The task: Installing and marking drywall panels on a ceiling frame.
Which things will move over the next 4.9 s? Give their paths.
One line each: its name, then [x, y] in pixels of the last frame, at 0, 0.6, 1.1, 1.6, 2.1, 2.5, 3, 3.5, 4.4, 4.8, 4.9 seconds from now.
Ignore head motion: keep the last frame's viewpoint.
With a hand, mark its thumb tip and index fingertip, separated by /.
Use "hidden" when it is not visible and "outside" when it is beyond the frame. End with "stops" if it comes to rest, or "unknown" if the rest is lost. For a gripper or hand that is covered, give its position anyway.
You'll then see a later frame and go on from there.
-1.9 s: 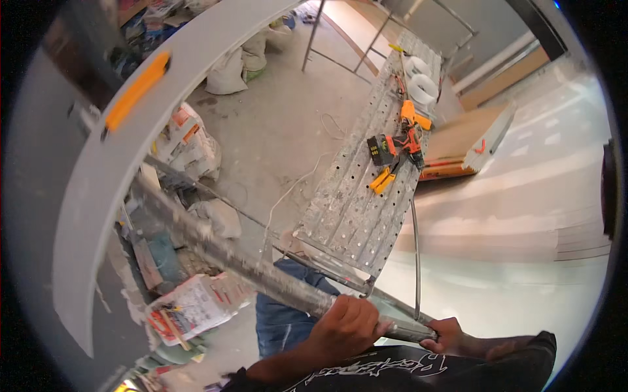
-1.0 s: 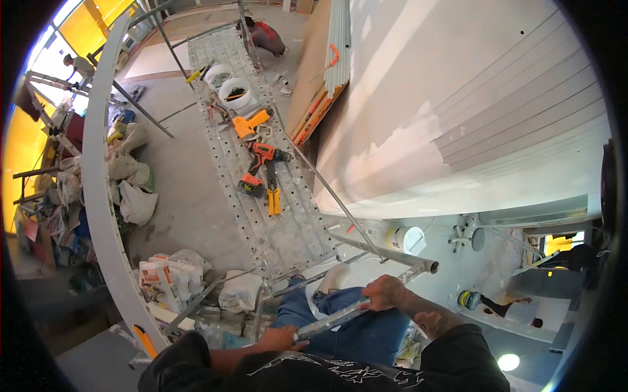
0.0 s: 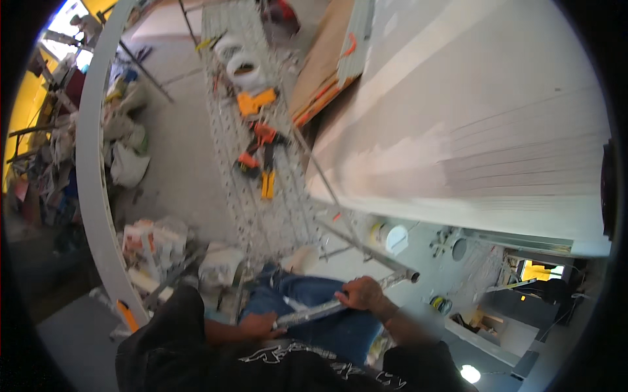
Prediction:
orange utility knife: [128, 316] [128, 316] [128, 316] [128, 316] [128, 316] [128, 316] [128, 316] [128, 316] [127, 308] [94, 246] [91, 246]
long grey drywall strip: [91, 167] [91, 167] [91, 167] [91, 167] [91, 167] [91, 167] [91, 167] [91, 167] [91, 167] [91, 167] [134, 260]
left hand: [285, 332]/[272, 320] [284, 339]/[272, 329] [286, 330]/[278, 323] [274, 220]/[259, 205] [189, 325]/[180, 324] [230, 344]/[237, 357] [233, 325]/[232, 338] [248, 321]/[252, 327] [238, 317]/[233, 331] [124, 305]/[118, 310] [118, 293]/[116, 298]
right hand: [338, 296]/[348, 292] [338, 300]/[349, 296] [341, 296]/[350, 293] [338, 294]/[349, 290] [336, 294]/[348, 292] [348, 291]/[357, 292] [320, 234]/[325, 226] [146, 268]/[146, 259] [128, 292]/[124, 295] [92, 232]/[96, 234] [88, 230]/[91, 232]

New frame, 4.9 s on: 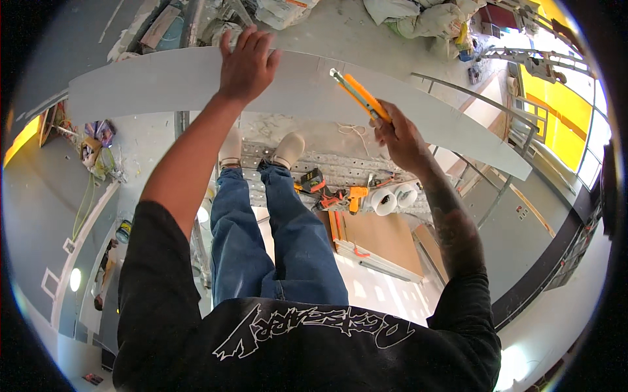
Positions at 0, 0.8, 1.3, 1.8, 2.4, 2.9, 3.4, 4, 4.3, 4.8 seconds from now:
orange utility knife: [364, 97] [350, 91] [365, 83] [352, 72] [347, 65] hidden hidden hidden hidden hidden
long grey drywall strip: [304, 86] [372, 95] [327, 82] [311, 83] [314, 84] [308, 82] [308, 82] [317, 82] stops
left hand: [279, 52]/[273, 38] [294, 48]/[270, 49] stops
right hand: [381, 122]/[376, 106] [368, 111]/[368, 98] [373, 104]/[373, 84] [359, 84]/[355, 65] [351, 76]/[344, 66] [351, 75]/[341, 64] [350, 73]/[337, 63] [372, 82]/[366, 73] [367, 81]/[359, 69] [364, 78]/[356, 67]

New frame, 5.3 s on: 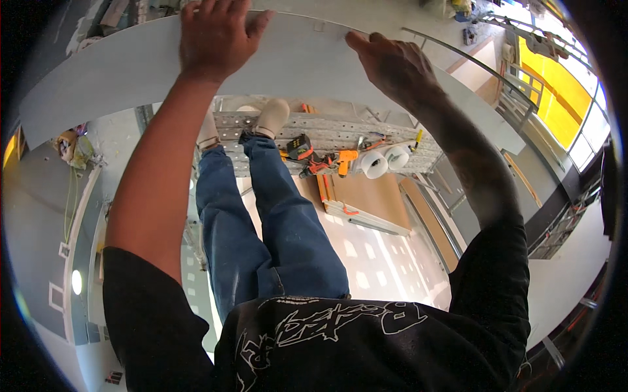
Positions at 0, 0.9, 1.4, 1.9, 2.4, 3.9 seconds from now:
long grey drywall strip: [294, 57] [189, 58] stops
left hand: [270, 16]/[243, 7] [99, 67]/[67, 78] [106, 67]/[59, 81] [107, 69]/[58, 83] [107, 73]/[60, 82] [102, 73]/[54, 91]
right hand: [368, 53]/[358, 42] [128, 46]/[135, 32] [115, 45]/[119, 34] [113, 46]/[117, 38] [114, 47]/[116, 38] [96, 55]/[100, 44]

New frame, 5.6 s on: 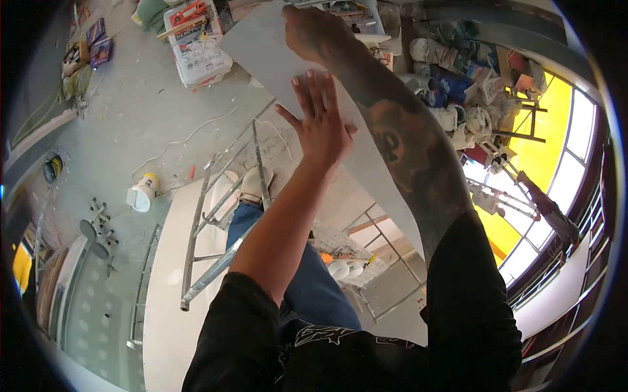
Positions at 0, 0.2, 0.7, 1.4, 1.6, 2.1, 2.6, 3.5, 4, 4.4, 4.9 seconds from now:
orange utility knife: hidden hidden hidden [396, 203] [394, 195] [395, 194] [397, 192] [401, 185] [410, 205] [416, 219] [413, 222]
left hand: [346, 124]/[322, 76] [354, 122]/[326, 75] [282, 35]/[281, 10] [273, 10]/[260, 11] outside [350, 93]/[339, 86] [348, 93]/[337, 85] [363, 97]/[353, 93] [350, 57]/[336, 49] [423, 147]/[425, 143] [412, 177]/[403, 171]
right hand: [290, 29]/[293, 22] [296, 35]/[298, 29] [396, 172]/[410, 162] [382, 197]/[407, 186] [377, 192]/[403, 181] [379, 193]/[404, 182] [380, 193]/[404, 182] [382, 188]/[410, 176] [383, 184]/[410, 175] [408, 213]/[423, 211] [405, 219]/[419, 217]

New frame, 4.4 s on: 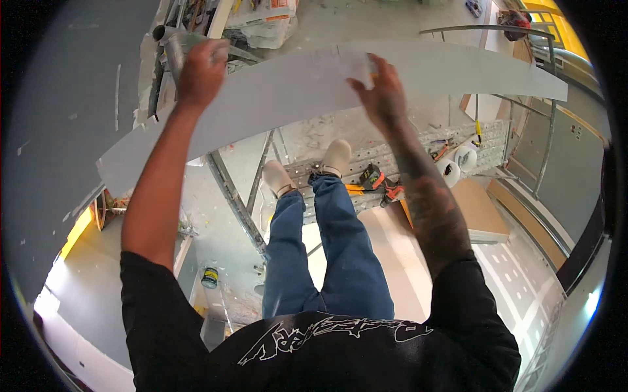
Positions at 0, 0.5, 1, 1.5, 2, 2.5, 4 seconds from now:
orange utility knife: [373, 74] [392, 78] hidden hidden hidden hidden [468, 272]
left hand: [221, 50]/[225, 41] [303, 49]/[297, 57] [313, 38]/[304, 47] [304, 51]/[299, 57] [327, 26]/[315, 24] [450, 45]/[434, 42] [430, 96]/[441, 55]
right hand: [350, 83]/[370, 56] [370, 89]/[394, 62] [373, 99]/[392, 68] [364, 95]/[385, 60] [379, 103]/[393, 72] [367, 102]/[369, 87] [469, 266]/[467, 264]

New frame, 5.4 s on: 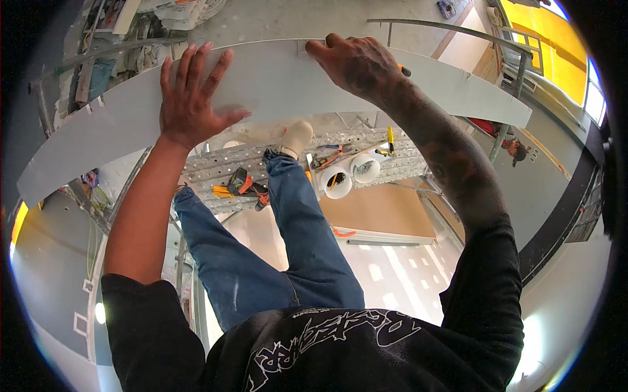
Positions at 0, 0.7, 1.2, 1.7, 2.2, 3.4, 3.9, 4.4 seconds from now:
orange utility knife: [378, 62] [391, 66] [400, 69] [401, 65] [380, 72] [356, 67] [357, 62] [366, 88]
left hand: [247, 113]/[231, 52] [244, 114]/[230, 53] [242, 113]/[229, 55] [244, 112]/[231, 54] [240, 113]/[227, 54] [311, 29]/[291, 34] [280, 28]/[269, 29] [407, 26]/[399, 10]
right hand: [325, 57]/[317, 49] [357, 58]/[350, 49] [346, 60]/[343, 51] [349, 59]/[336, 51] [365, 81]/[373, 75] [348, 85]/[353, 81] [356, 81]/[350, 82] [362, 97]/[364, 92]

